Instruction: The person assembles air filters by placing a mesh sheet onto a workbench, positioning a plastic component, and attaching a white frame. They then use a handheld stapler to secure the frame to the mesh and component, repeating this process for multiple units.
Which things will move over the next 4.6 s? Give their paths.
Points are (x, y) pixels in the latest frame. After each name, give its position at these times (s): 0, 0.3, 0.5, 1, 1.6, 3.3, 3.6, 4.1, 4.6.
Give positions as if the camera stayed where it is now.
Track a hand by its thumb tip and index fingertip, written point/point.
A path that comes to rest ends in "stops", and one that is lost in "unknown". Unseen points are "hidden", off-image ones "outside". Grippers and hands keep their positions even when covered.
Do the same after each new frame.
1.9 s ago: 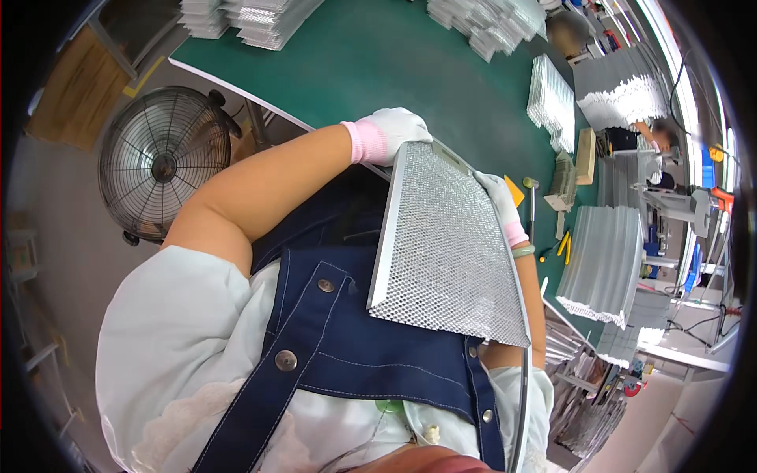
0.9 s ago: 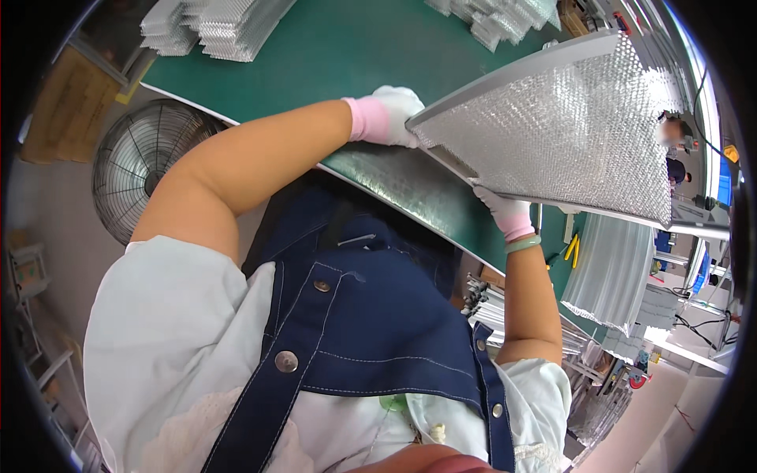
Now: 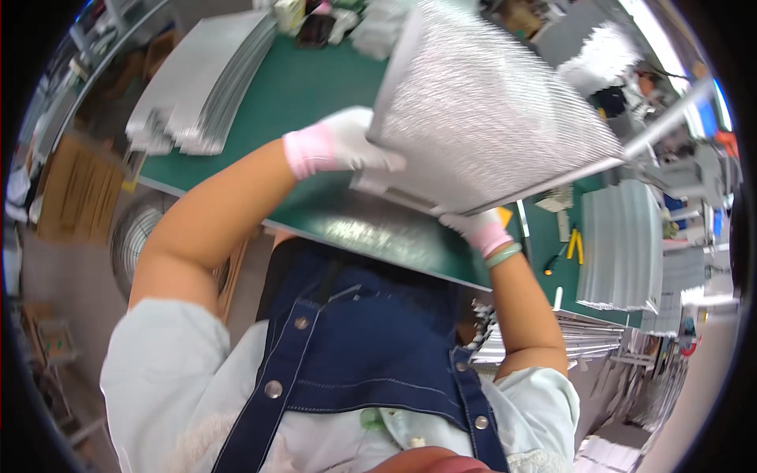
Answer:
framed metal mesh filter: (479, 124) (468, 112) (472, 120) (478, 116) (480, 190) (446, 232) (441, 230) (433, 237) (435, 239)
left hand: (405, 159)/(413, 139) (466, 32)/(474, 16) (451, 40)/(448, 29) (450, 44)/(449, 33) (463, 106)/(474, 80) (459, 162)/(462, 122) (454, 166)/(458, 127) (450, 154)/(443, 121) (434, 179)/(445, 145)
right hand: (442, 218)/(447, 198) (503, 155)/(496, 137) (577, 101)/(571, 93) (578, 110)/(605, 71) (578, 162)/(577, 118) (497, 180)/(496, 153) (494, 179)/(490, 154) (479, 168)/(488, 154) (480, 186)/(484, 165)

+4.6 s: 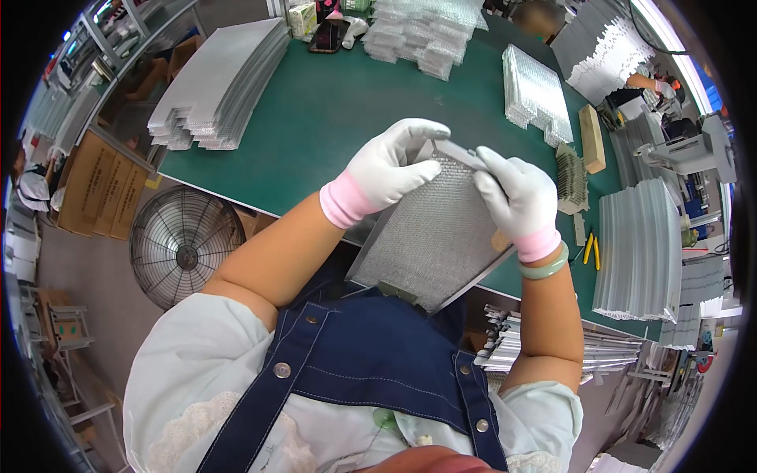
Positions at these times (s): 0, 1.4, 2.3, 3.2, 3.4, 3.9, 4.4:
framed metal mesh filter: (434, 231) (491, 139) (475, 134) (506, 120) (502, 127) (500, 130) (508, 133)
small mallet with black handle: hidden (536, 228) (572, 253) (541, 244) stops
orange and grey power fastening tool: (692, 151) (692, 151) (692, 151) (677, 92) (666, 145) (676, 186) (636, 148)
left hand: (433, 170)/(442, 136) (528, 235)/(531, 212) (517, 243)/(511, 223) (545, 232)/(538, 207) (546, 231)/(547, 203) (549, 234)/(558, 206) (556, 228)/(560, 199)
right hand: (479, 176)/(483, 154) (534, 242)/(543, 240) (592, 272)/(589, 239) unknown

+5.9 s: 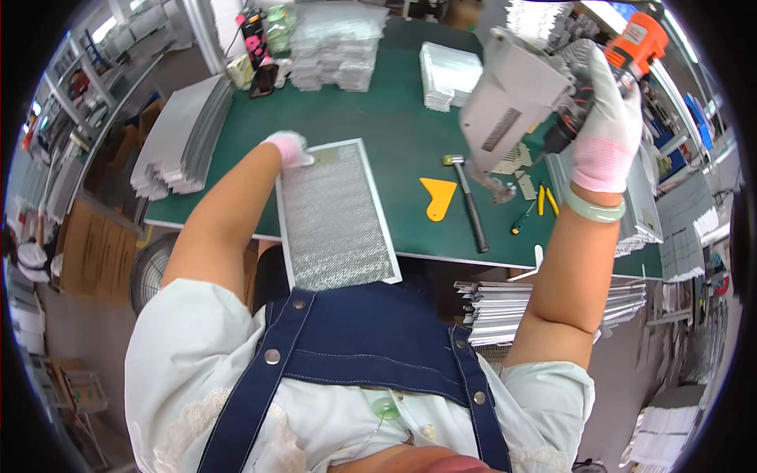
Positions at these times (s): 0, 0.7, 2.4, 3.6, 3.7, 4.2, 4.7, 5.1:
framed metal mesh filter: (337, 219) (428, 252) (431, 238) (430, 243) (430, 244) (431, 243) (444, 222) (571, 170)
orange and grey power fastening tool: (526, 101) (505, 122) hidden (536, 99) (533, 96) (522, 102) (544, 73) (544, 55)
left hand: (310, 163)/(300, 150) (372, 240)/(369, 229) (418, 205)/(419, 190) (431, 209)/(422, 198) (434, 208)/(422, 199) (431, 206)/(422, 197) (411, 174)/(425, 162) (506, 257)/(545, 228)
right hand: (595, 53)/(599, 60) (557, 92)/(570, 98) unknown

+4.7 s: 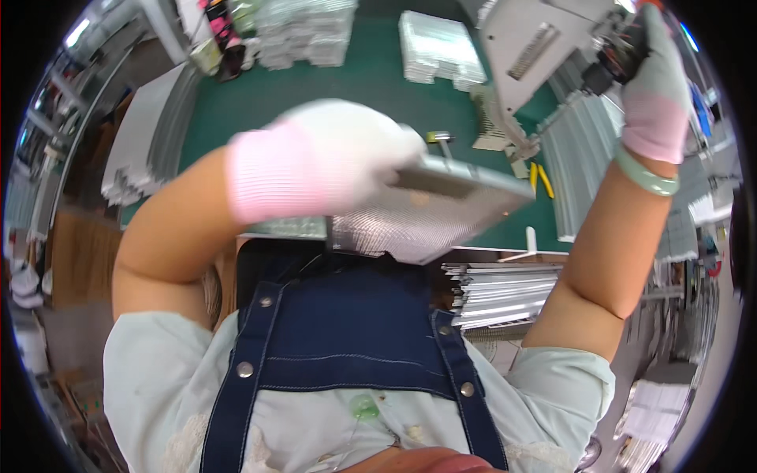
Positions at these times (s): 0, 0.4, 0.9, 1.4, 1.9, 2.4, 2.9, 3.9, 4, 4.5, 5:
framed metal mesh filter: (420, 215) (567, 152) (624, 147) (612, 143) stops
orange and grey power fastening tool: (544, 47) (544, 24) outside stops
fine notched mesh sheet: hidden hidden hidden hidden hidden hidden (152, 131) (331, 151) stops
left hand: (377, 170)/(393, 154) (491, 257)/(537, 224) (418, 244)/(447, 201) (434, 320)/(483, 273) (394, 310)/(424, 287) (300, 290)/(336, 265) (120, 183)/(108, 178) (290, 127)/(269, 136) (272, 46)/(255, 62) outside (261, 3)/(254, 5)
right hand: (661, 29)/(646, 15) (560, 219)/(580, 199) (646, 192)/(658, 187) (621, 184)/(640, 179) (635, 194)/(639, 188) (639, 198)/(648, 188) (394, 208)/(397, 184) (349, 219)/(353, 188) (349, 219)/(352, 189) (350, 222)/(352, 192) (357, 188)/(358, 167)

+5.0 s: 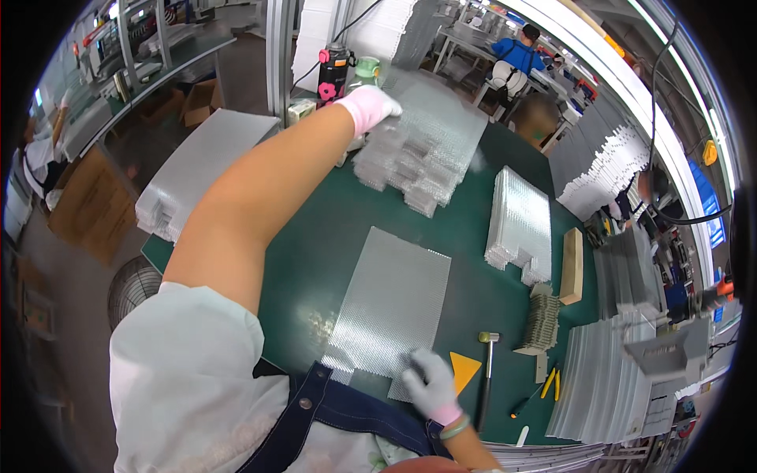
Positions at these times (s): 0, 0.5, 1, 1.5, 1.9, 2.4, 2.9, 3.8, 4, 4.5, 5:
coarse notched mesh sheet: (432, 118) (428, 117) (483, 66) (446, 279) (399, 313) (390, 317) (387, 315) (391, 311) stops
shiny notched mesh sheet: hidden hidden hidden hidden hidden hidden hidden (525, 217) (526, 216) (536, 190) (555, 198)
left hand: (401, 109)/(391, 102) (405, 112)/(388, 88) (389, 72)/(386, 64) (375, 301)/(373, 262) (361, 321)/(344, 294) (354, 318)/(337, 301) (347, 318)/(344, 290) (358, 338)/(358, 300) (360, 340)/(361, 301) (361, 338)/(360, 299) (366, 338)/(378, 287)
right hand: (408, 370)/(417, 350) (460, 137)/(474, 142) (522, 125)/(544, 116) (459, 362)/(475, 347) (419, 366)/(439, 358) (414, 365)/(435, 358) (416, 365)/(439, 354) (499, 233)/(514, 240) (502, 226)/(517, 234) (547, 206)/(555, 221) (562, 276)/(563, 266)

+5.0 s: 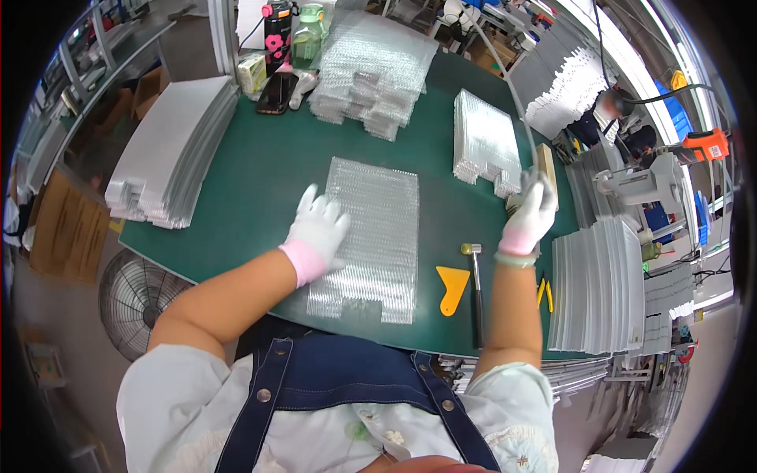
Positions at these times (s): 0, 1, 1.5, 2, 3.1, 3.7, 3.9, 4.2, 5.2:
shiny notched mesh sheet: (518, 106) (368, 242) (367, 244) (368, 245) (376, 253) (368, 277) (364, 266) (356, 274) (351, 276)
grey plastic handle component: hidden hidden hidden hidden hidden (532, 256) (421, 338) (364, 350) (352, 339)
left hand: (350, 267)/(354, 213) (342, 265)/(314, 247) (345, 260)/(315, 250) (338, 286)/(328, 253) (337, 310)/(342, 292) (328, 333)/(331, 357) (332, 311)/(341, 327) (323, 323)/(335, 336) (339, 340)/(339, 342)
right hand: (538, 182)/(538, 174) (397, 281)/(425, 259) (397, 279)/(422, 259) (386, 296)/(402, 281) (468, 269)/(473, 255) (549, 255)/(549, 253) (440, 336)/(436, 325) (379, 357)/(373, 352) (373, 343)/(368, 339)

